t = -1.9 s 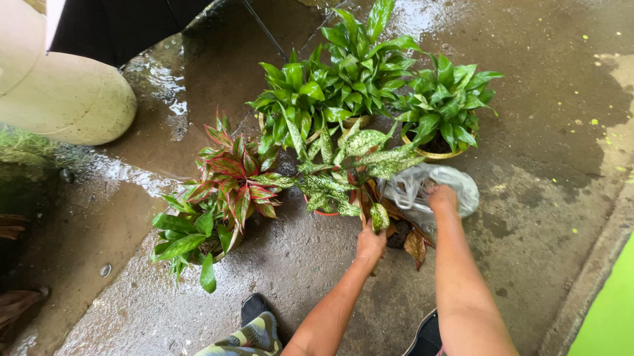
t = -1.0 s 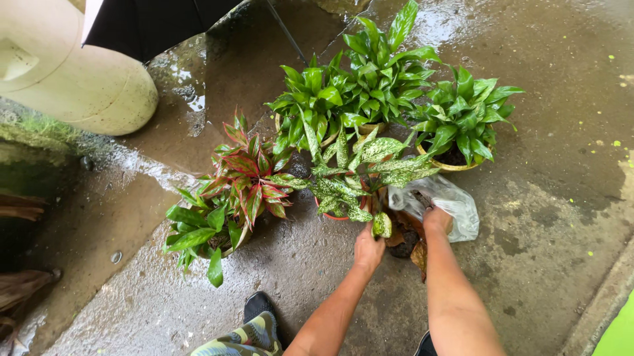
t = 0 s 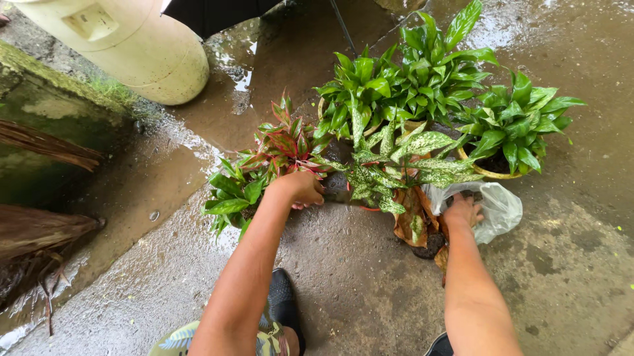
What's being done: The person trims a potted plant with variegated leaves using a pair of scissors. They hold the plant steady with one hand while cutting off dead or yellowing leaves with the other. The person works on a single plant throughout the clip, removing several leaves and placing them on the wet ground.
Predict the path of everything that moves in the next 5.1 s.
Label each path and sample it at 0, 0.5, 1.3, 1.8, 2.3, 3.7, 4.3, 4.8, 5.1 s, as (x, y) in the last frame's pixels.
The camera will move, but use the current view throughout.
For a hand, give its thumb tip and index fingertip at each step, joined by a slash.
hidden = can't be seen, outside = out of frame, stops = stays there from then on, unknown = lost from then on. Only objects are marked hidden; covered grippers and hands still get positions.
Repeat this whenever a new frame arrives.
metal scissors: hidden hidden hidden hidden hidden (484, 192) (454, 204) (432, 213) (432, 213)
clear plastic bag: (480, 208) (482, 207) (492, 207) (486, 218) (483, 217) (474, 224) (470, 228) stops
left hand: (316, 200)/(316, 197) (333, 196)/(325, 203) (343, 209)/(340, 216) (342, 210)/(341, 198) (347, 203)/(344, 213) (350, 207)/(346, 221) (336, 208)/(329, 212) (333, 211)/(333, 199) (337, 213)/(335, 206)
right hand: (449, 213)/(456, 192) (451, 204)/(458, 189) (460, 196)/(473, 196) (456, 207)/(468, 203) (433, 187)/(447, 188) (502, 179)/(508, 169) (427, 218)/(419, 217) (383, 199)/(383, 198) (391, 191)/(389, 194)

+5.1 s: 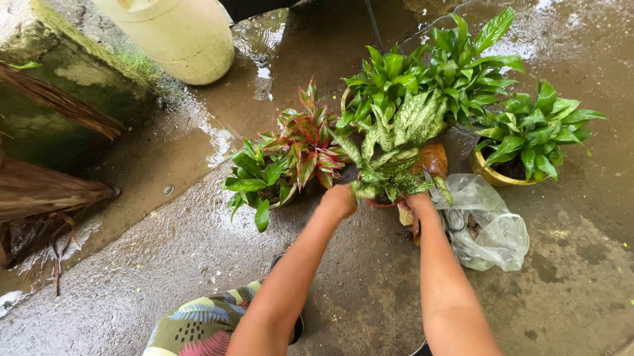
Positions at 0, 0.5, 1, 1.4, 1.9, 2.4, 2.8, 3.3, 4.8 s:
wooden-handled garden trowel: (348, 179) (354, 174) (355, 171) (355, 174) (356, 180) (357, 187) (354, 195) hidden hidden
left hand: (351, 200)/(348, 193) (350, 192)/(356, 181) (357, 184)/(366, 177) (358, 191)/(360, 182) (361, 206)/(358, 203) (351, 198)/(348, 207) (353, 195)/(345, 201) (375, 217)/(371, 212) (376, 223)/(375, 216)
right hand: (402, 186)/(400, 189) (411, 196)/(429, 181) (401, 192)/(404, 186) (405, 186)/(403, 184) (403, 188)/(407, 185) (392, 192)/(410, 182) (408, 191)/(411, 192) (395, 188)/(405, 196) (399, 190)/(404, 191)

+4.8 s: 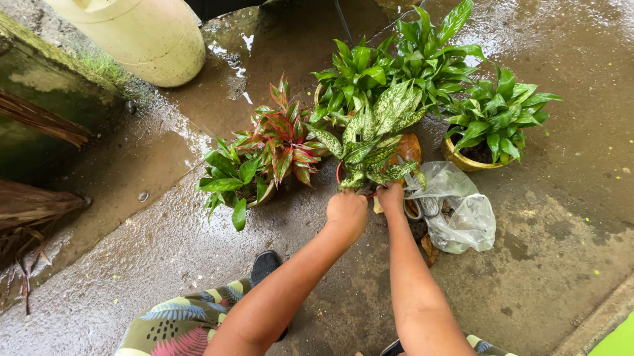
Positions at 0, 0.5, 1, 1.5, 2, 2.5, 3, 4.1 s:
variegated plant in red pot: (369, 151) (370, 149) (372, 153) (372, 162) (371, 162) (362, 163) (363, 166) (362, 159)
left hand: (355, 215)/(354, 208) (358, 215)/(357, 204) (335, 205)/(336, 196) (332, 200)/(331, 198) (326, 183)/(324, 179) (324, 189)/(325, 189) (322, 180)/(323, 181) (319, 194)/(317, 187)
right hand: (378, 183)/(383, 184) (380, 184)/(382, 178) (378, 190)/(384, 176) (378, 179)/(388, 173) (387, 173)/(388, 172) (395, 166)/(384, 168) (391, 172)/(381, 171) (394, 177)/(393, 178)

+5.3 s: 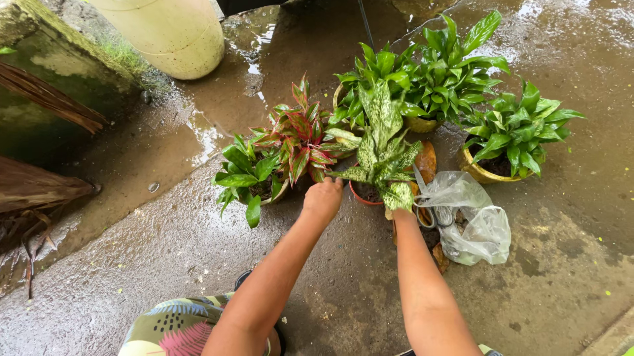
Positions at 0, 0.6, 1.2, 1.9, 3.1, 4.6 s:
wooden-handled garden trowel: hidden hidden (362, 201) hidden hidden (342, 194)
left hand: (336, 191)/(335, 185) (348, 207)/(346, 208) (345, 204)/(344, 200) (363, 216)/(361, 210) (337, 184)/(335, 186) (330, 203)/(324, 198)
right hand: (389, 178)/(392, 170) (384, 176)/(391, 165) (392, 187)/(387, 187) (391, 186)/(391, 188) (397, 178)/(397, 165) (389, 194)/(397, 185)

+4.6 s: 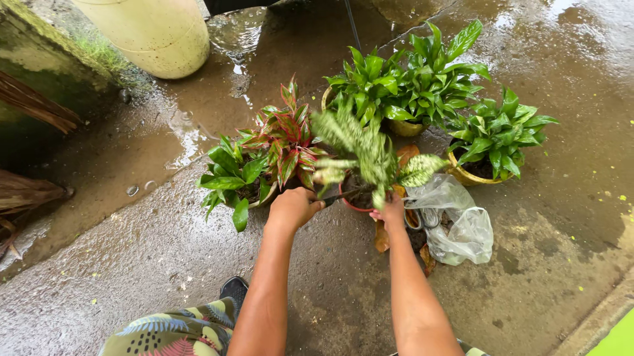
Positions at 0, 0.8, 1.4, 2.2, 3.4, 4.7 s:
wooden-handled garden trowel: (335, 198) (342, 200) (324, 214) stops
metal scissors: (418, 210) (418, 210) (418, 210) (414, 195) (405, 206) (366, 234)
clear plastic bag: (452, 221) (452, 221) (452, 221) (452, 221) (464, 214) (457, 218)
bunch of dried brown leaves: (399, 190) (399, 190) (399, 190) (399, 190) (399, 190) (416, 215)
left hand: (323, 207)/(316, 202) (338, 211)/(329, 208) (310, 238)/(308, 229) (340, 230)/(335, 223) (396, 225)/(397, 223) (367, 250)/(348, 249)
right hand: (379, 197)/(387, 188) (380, 197)/(373, 199) (376, 195)/(379, 197) (406, 203)/(416, 196) (440, 198)/(460, 192) (407, 204)/(415, 204)

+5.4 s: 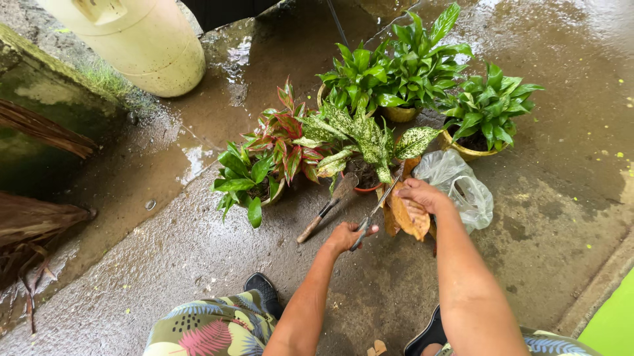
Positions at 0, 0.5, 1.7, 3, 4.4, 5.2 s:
metal scissors: (369, 218) (365, 220) (366, 220) (354, 213) (367, 213) (368, 210)
bunch of dried brown leaves: (407, 212) (409, 208) (388, 200) (397, 206) (408, 184) (406, 180)
left hand: (376, 229)/(362, 241) (370, 230)/(354, 239) (373, 220)/(378, 239) (359, 225)/(345, 233) (376, 217)/(363, 237) (380, 213)/(369, 239)
right hand: (398, 194)/(403, 185) (390, 198)/(389, 201) (387, 181)/(384, 176) (388, 184)/(395, 177) (385, 176)/(384, 175) (376, 177)/(377, 178)

